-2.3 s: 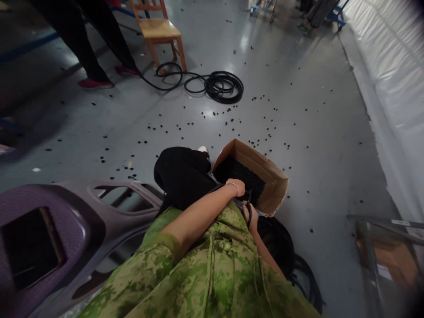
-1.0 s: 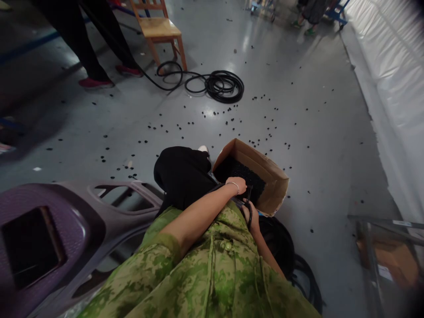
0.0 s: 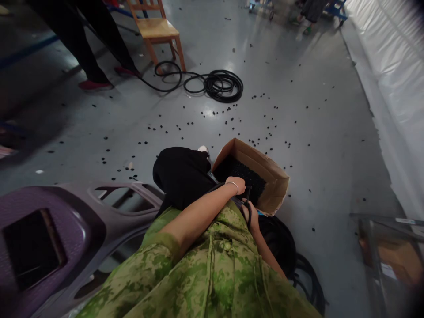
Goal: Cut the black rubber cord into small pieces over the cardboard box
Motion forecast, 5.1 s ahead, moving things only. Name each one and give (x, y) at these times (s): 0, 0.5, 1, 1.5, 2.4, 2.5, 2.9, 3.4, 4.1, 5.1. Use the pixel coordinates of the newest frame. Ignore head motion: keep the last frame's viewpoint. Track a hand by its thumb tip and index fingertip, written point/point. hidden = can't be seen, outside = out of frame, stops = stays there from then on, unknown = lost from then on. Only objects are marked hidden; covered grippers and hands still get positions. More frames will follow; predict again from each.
black-handled scissors: (248, 204) (247, 204) (246, 202) (248, 203) (248, 204) (248, 204) (247, 204) (248, 202) (250, 210) (260, 216)
black rubber cord: (246, 188) (246, 188) (245, 187) (246, 187) (246, 189) (246, 189) (246, 189) (247, 187) (246, 191) (250, 206)
left hand: (245, 188)/(241, 188) (246, 188)/(241, 187) (244, 188)/(239, 188) (246, 185)/(241, 185) (245, 189)/(241, 189) (244, 190)/(241, 189) (244, 189)/(240, 188) (244, 185)/(241, 185) (244, 188)/(241, 188) (245, 200)/(244, 200)
right hand: (243, 205)/(242, 200) (243, 205)/(242, 200) (242, 204)/(242, 199) (242, 206)/(242, 200) (243, 204)/(242, 200) (243, 205)/(242, 201) (243, 205)/(242, 201) (243, 205)/(243, 200) (246, 211)/(244, 207) (257, 216)/(258, 210)

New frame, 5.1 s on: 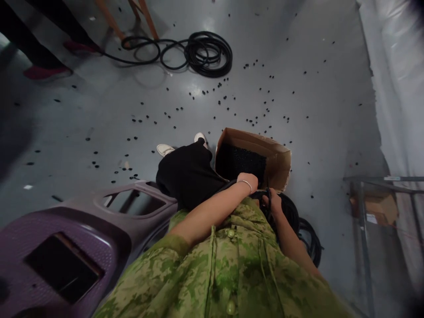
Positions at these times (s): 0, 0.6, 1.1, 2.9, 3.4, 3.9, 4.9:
black-handled scissors: (268, 196) (262, 203) (259, 195) hidden hidden (261, 190) (258, 190)
black rubber cord: (260, 190) (261, 194) (254, 185) (260, 178) (260, 179) (259, 176) (257, 176)
left hand: (254, 186)/(252, 185) (257, 193)/(254, 192) (252, 183)/(247, 184) (260, 179)/(259, 179) (259, 180)/(258, 180) (259, 175)/(258, 175) (257, 175)/(255, 176)
right hand: (265, 197)/(265, 190) (259, 205)/(260, 198) (255, 198)/(254, 195) unknown

